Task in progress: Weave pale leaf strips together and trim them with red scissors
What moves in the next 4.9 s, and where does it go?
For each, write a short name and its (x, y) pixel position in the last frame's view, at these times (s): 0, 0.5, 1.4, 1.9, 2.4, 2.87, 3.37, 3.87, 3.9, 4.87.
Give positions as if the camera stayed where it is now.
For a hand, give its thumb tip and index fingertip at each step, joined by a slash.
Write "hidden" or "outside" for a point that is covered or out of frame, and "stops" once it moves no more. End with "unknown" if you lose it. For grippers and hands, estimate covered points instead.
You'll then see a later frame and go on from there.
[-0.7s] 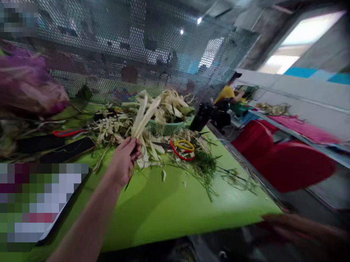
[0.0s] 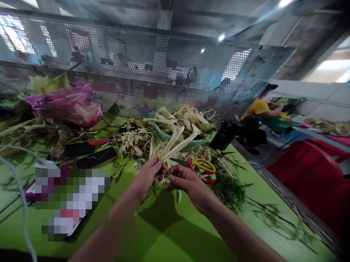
bunch of pale leaf strips: (168, 154) (164, 150) (175, 161) (173, 160) (166, 153) (178, 164) (179, 183) (181, 164) (176, 154) (164, 152)
left hand: (166, 162)/(165, 167) (162, 158)/(161, 164) (172, 167)/(174, 174) (167, 165)/(166, 174) (164, 160)/(168, 165) (172, 170)/(173, 180) (165, 176)/(164, 186) (168, 171)/(168, 178) (165, 166)/(166, 174) (158, 158)/(157, 163)
right hand: (169, 176)/(169, 174) (177, 173)/(177, 173) (179, 169)/(177, 170) (182, 171)/(180, 171) (184, 172)/(183, 175) (183, 168)/(180, 170) (200, 175)/(198, 175) unknown

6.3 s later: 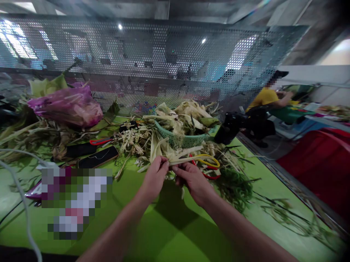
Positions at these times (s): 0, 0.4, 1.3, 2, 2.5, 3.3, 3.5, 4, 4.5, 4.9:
bunch of pale leaf strips: (175, 160) (177, 160) (173, 163) (180, 172) (174, 175) (177, 162) (174, 158) (173, 157) (171, 156) (168, 164)
left hand: (170, 162)/(171, 165) (169, 163)/(170, 166) (166, 168)/(169, 170) (171, 171)/(171, 175) (163, 166)/(164, 171) (171, 163)/(172, 165) (170, 161)/(169, 166) (169, 160)/(168, 166) (167, 159)/(165, 166) (165, 163)/(165, 166)
right hand: (172, 166)/(171, 168) (175, 162)/(178, 175) (176, 172)/(171, 176) (182, 166)/(182, 167) (244, 143)/(243, 137) (173, 169)/(168, 158) (172, 167)/(170, 165) (173, 166)/(175, 166) (171, 169)/(173, 169) (170, 174)/(171, 173)

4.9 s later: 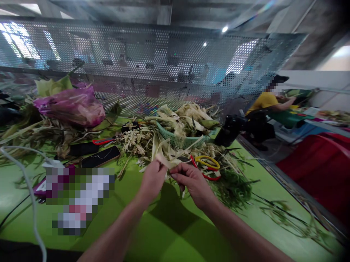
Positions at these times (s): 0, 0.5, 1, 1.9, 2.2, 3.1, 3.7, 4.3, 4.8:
bunch of pale leaf strips: (170, 164) (174, 168) (174, 173) (184, 175) (183, 170) (178, 158) (178, 160) (175, 165) (178, 175)
left hand: (166, 164)/(167, 167) (166, 166)/(166, 169) (161, 169)/(163, 172) (177, 170)/(178, 172) unknown
right hand: (172, 174)/(172, 173) (180, 171)/(174, 158) (192, 172)/(191, 172) (191, 161)/(192, 164) (176, 184)/(177, 187) (175, 170)/(179, 166) (176, 168)/(176, 169) (180, 169)/(174, 159) (185, 168)/(183, 170)

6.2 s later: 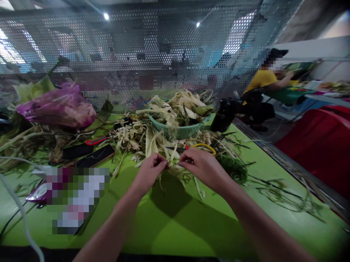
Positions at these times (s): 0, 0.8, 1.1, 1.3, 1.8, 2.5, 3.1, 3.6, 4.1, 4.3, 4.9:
right hand: (180, 163)/(181, 164) (177, 156)/(173, 157) (174, 163)/(174, 166) (174, 166)/(173, 168) (173, 165)/(171, 165) (173, 163)/(168, 160) (181, 163)/(178, 165) (179, 164)/(177, 166) (176, 160)/(174, 163) (175, 162)/(172, 163) (173, 164)/(169, 166)

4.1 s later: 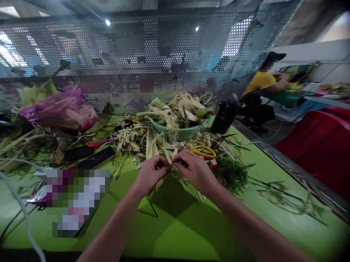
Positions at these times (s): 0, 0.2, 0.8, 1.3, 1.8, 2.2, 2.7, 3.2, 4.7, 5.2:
left hand: (169, 168)/(169, 166) (171, 168)/(170, 167) (171, 169)/(170, 168) (174, 170)/(173, 169) (170, 166)/(168, 163) (170, 166)/(169, 164) (170, 169)/(169, 165) (165, 169)/(168, 162) (164, 161)/(161, 165) (164, 158)/(163, 162)

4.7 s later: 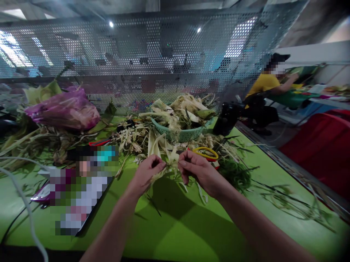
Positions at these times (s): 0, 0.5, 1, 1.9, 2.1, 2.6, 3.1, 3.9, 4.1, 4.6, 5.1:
bunch of pale leaf strips: (172, 162) (169, 160) (168, 162) (174, 156) (172, 155) (170, 152) (157, 149) (149, 145) stops
red and yellow scissors: (201, 154) (201, 154) (201, 154) (201, 154) (201, 154) (201, 154) (195, 157) (196, 154) (198, 153) (191, 164) (187, 156)
left hand: (166, 163)/(163, 166) (166, 159)/(165, 163) (165, 159)/(164, 162) (174, 169)/(175, 168) (172, 165)/(170, 166) (166, 160)/(165, 164) (154, 154)/(154, 156) (147, 150)/(146, 152) stops
right hand: (180, 161)/(182, 162) (176, 168)/(177, 172) (175, 164)/(174, 164) (175, 169)/(171, 167) (176, 166)/(174, 164) (175, 170)/(175, 171) (202, 155)/(196, 151) (201, 157)/(195, 145) (200, 157)/(194, 144) (186, 169)/(184, 148) (185, 159)/(184, 146)

